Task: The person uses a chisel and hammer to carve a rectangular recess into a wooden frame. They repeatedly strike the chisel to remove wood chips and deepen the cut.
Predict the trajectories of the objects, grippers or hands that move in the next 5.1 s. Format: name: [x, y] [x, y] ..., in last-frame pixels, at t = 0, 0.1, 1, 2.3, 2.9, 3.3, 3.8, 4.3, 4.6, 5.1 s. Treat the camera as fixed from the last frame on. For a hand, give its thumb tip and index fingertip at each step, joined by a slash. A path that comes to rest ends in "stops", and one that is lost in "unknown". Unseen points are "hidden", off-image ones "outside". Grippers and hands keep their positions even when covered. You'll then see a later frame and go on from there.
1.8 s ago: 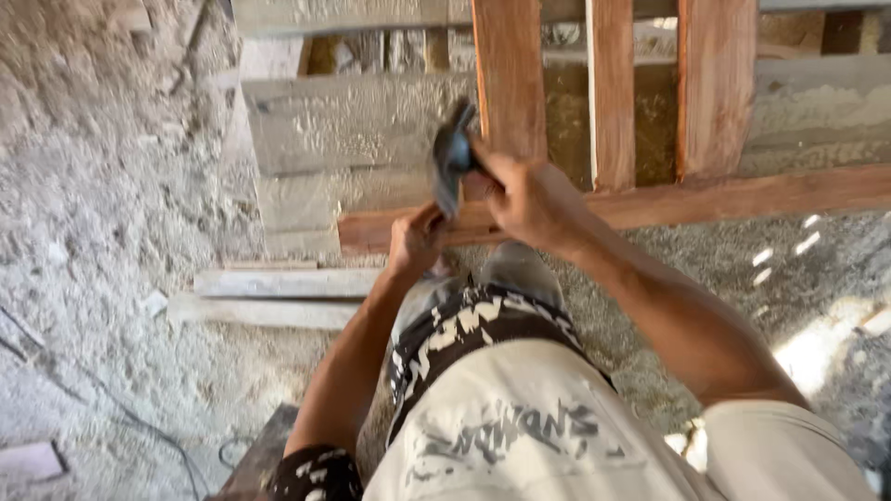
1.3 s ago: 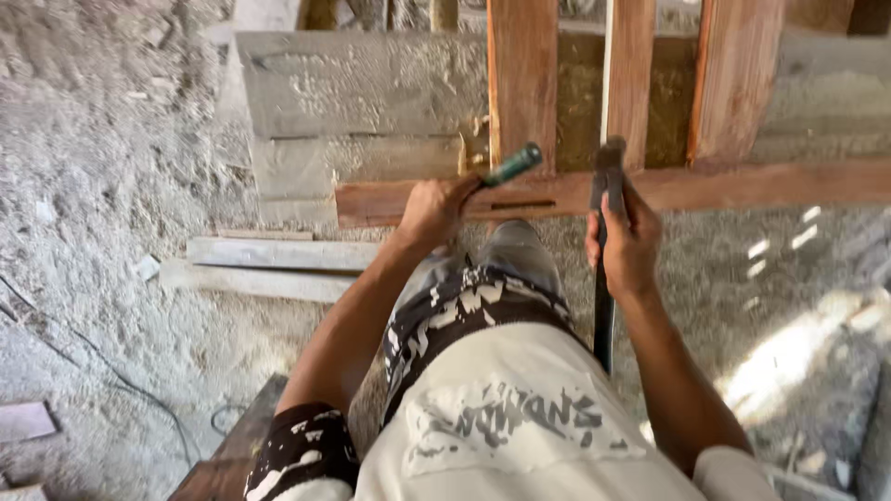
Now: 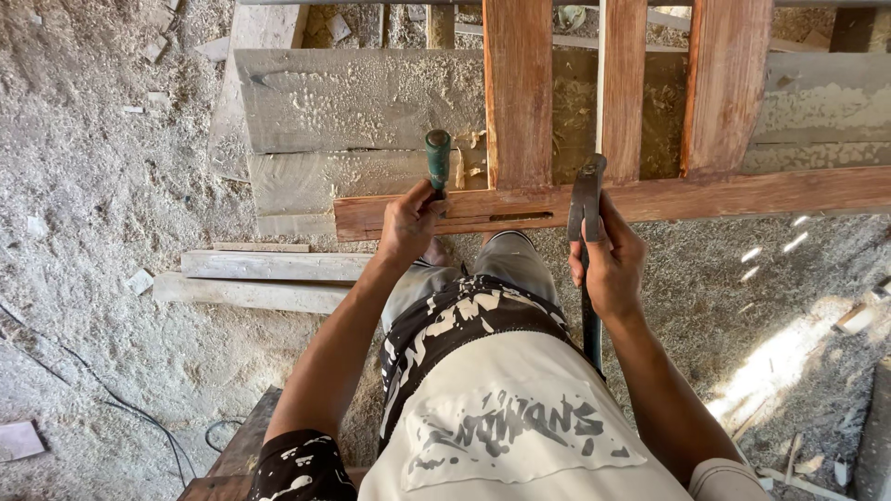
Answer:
claw hammer with dark handle: [586, 202] [584, 201] [461, 164] [603, 195] [582, 197] [577, 193] [556, 188] [476, 112] [490, 86] [565, 161]
green-handled chisel: [437, 173] [438, 172] hidden [382, 170] [426, 169] [429, 169] [433, 171] [439, 176] [442, 186] [448, 179]
left hand: [445, 202]/[442, 194] [444, 201]/[442, 193] [442, 201]/[448, 188] [408, 196]/[410, 191] [437, 198]/[434, 196] [439, 199]/[434, 197] [439, 199]/[438, 192] [435, 201]/[440, 187] [438, 206]/[442, 198] [442, 206]/[444, 188]
right hand: [588, 219]/[587, 184] [587, 219]/[584, 184] [475, 182]/[475, 127] [604, 208]/[605, 175] [589, 212]/[585, 179] [586, 209]/[579, 176] [565, 208]/[565, 170] [494, 139]/[488, 84] [507, 131]/[491, 94] [564, 169]/[554, 141]

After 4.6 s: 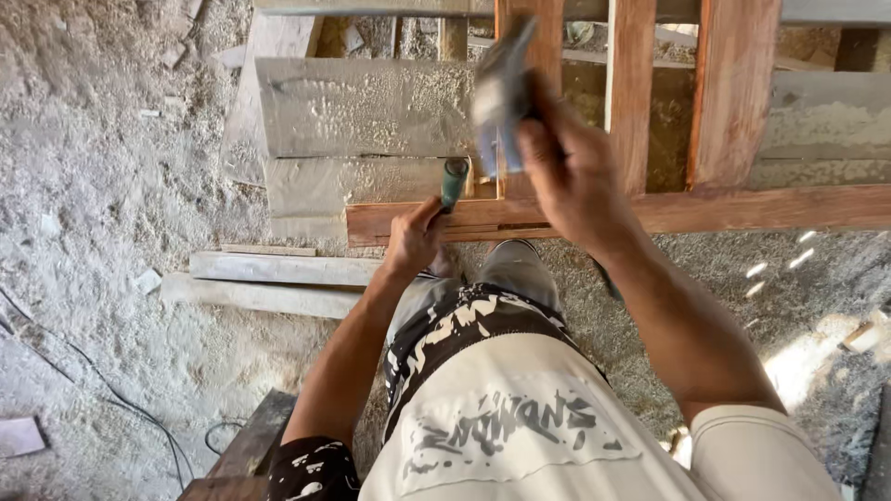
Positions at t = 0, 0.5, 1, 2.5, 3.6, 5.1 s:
claw hammer with dark handle: [501, 97] [570, 171] [600, 203] [559, 231] [537, 210] [524, 115]
right hand: [517, 140]/[501, 105] [570, 179]/[560, 151] [595, 226]/[595, 223] [555, 249]/[553, 239] [540, 222]/[536, 210] [547, 142]/[533, 105]

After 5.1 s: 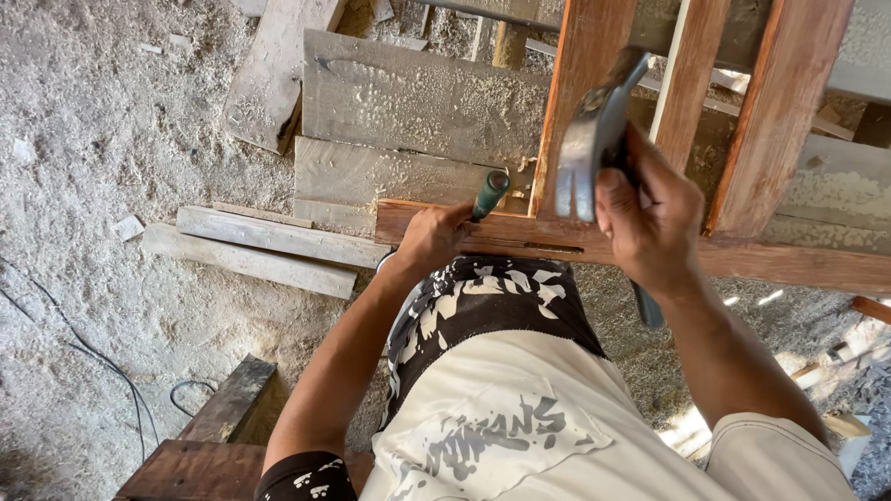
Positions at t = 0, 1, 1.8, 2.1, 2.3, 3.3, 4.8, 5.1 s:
claw hammer with dark handle: [593, 142] [572, 157] [613, 207] [593, 209] [591, 207] [589, 196] [532, 143] [571, 174]
green-handled chisel: [484, 203] [480, 203] [460, 198] [477, 200] [478, 199] [483, 198] [485, 186] [482, 195]
left hand: [473, 221]/[480, 213] [467, 230]/[472, 216] [458, 220]/[462, 222] [468, 226]/[473, 216] [469, 225]/[475, 215] [471, 224]/[478, 218] [470, 229]/[478, 209] [467, 224]/[474, 203]
right hand: [614, 175]/[603, 133] [589, 181]/[574, 150] [619, 221]/[609, 189] [603, 229]/[598, 189] [598, 229]/[595, 189] [601, 219]/[596, 179] [546, 177]/[535, 158] [584, 190]/[570, 171]

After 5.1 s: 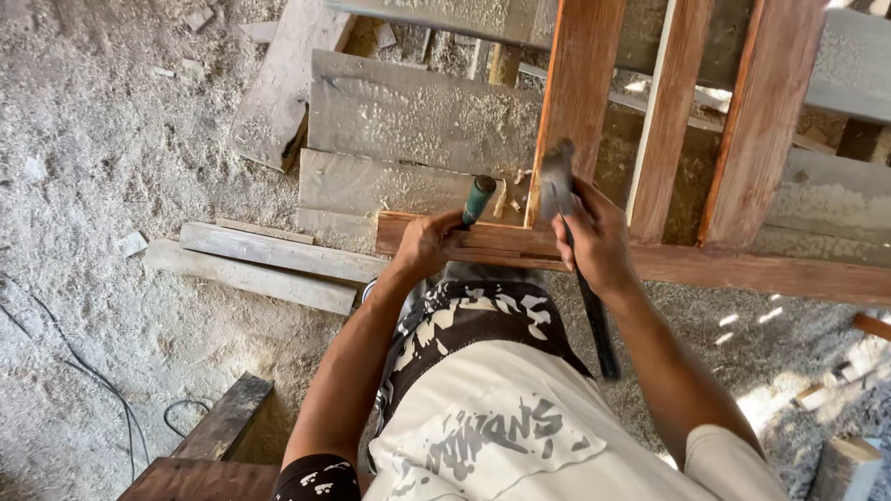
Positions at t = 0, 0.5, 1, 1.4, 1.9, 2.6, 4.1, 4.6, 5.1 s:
claw hammer with dark handle: [557, 188] [567, 188] [546, 228] [556, 219] [559, 221] [477, 208] [562, 274] [596, 355] [626, 361]
green-handled chisel: [473, 207] [486, 253] [440, 228] [457, 213] [456, 215] [459, 219] [439, 209] [509, 229] [399, 244]
left hand: [458, 234]/[466, 214] [447, 254]/[461, 244] [435, 248]/[440, 241] [449, 243]/[454, 230] [445, 239]/[452, 228] [451, 241]/[455, 233] [437, 245]/[437, 230] [505, 247]/[498, 238] [416, 244]/[403, 224]
right hand: [569, 203]/[556, 185] [577, 190]/[565, 193] [545, 228]/[540, 225] [559, 233]/[555, 230] [566, 235]/[560, 236] [502, 234]/[493, 206] [561, 296]/[568, 280] [595, 376]/[597, 363] [629, 372]/[629, 358]

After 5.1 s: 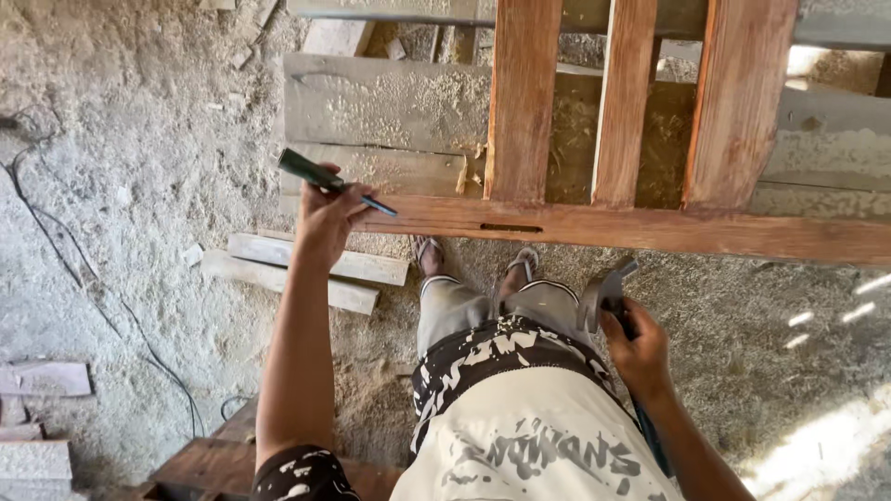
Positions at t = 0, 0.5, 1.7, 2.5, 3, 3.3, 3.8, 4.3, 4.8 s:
claw hammer with dark handle: [603, 296] [541, 249] [469, 209] [459, 90] [412, 44] [402, 130] [532, 227] [534, 260] [553, 264]
green-handled chisel: [334, 182] [323, 141] [400, 152] [407, 155] [416, 164] [407, 174] [395, 171] [416, 170] [346, 162]
left hand: [350, 181]/[338, 164] [336, 160]/[337, 152] [398, 175]/[401, 170] [403, 176]/[402, 169] [404, 185]/[406, 178] [404, 185]/[408, 177] [397, 185]/[399, 165] [426, 188]/[431, 164] [366, 179]/[369, 158]
right hand: [605, 308]/[608, 294] [540, 271]/[540, 256] [464, 231]/[470, 226] [464, 140]/[468, 128] [413, 88]/[409, 83] [415, 153]/[419, 151] [523, 235]/[533, 229] [525, 248]/[532, 241] [533, 257]/[538, 259]

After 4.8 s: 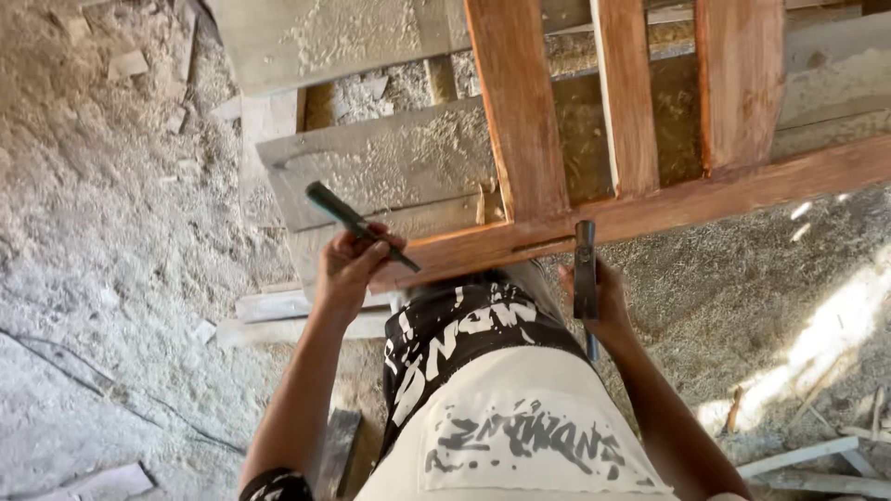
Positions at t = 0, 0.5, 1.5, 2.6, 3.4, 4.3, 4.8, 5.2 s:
claw hammer with dark handle: [585, 271] [555, 263] [510, 242] [442, 184] [421, 151] [538, 204] [497, 209] [483, 219]
green-handled chisel: [359, 225] [378, 202] [404, 207] [410, 220] [419, 222] [379, 227] [415, 214] [402, 193]
left hand: [383, 236]/[381, 215] [404, 235]/[400, 222] [410, 233]/[411, 224] [409, 241]/[414, 228] [412, 253]/[419, 238] [407, 233]/[408, 229] [430, 239]/[431, 234] [416, 227]/[417, 221]
right hand: [563, 269]/[568, 269] [528, 268]/[542, 259] [518, 254]/[516, 229] [452, 206]/[432, 167] [440, 200]/[433, 180] [534, 225]/[531, 196] [505, 234]/[501, 198] [492, 247]/[484, 219]

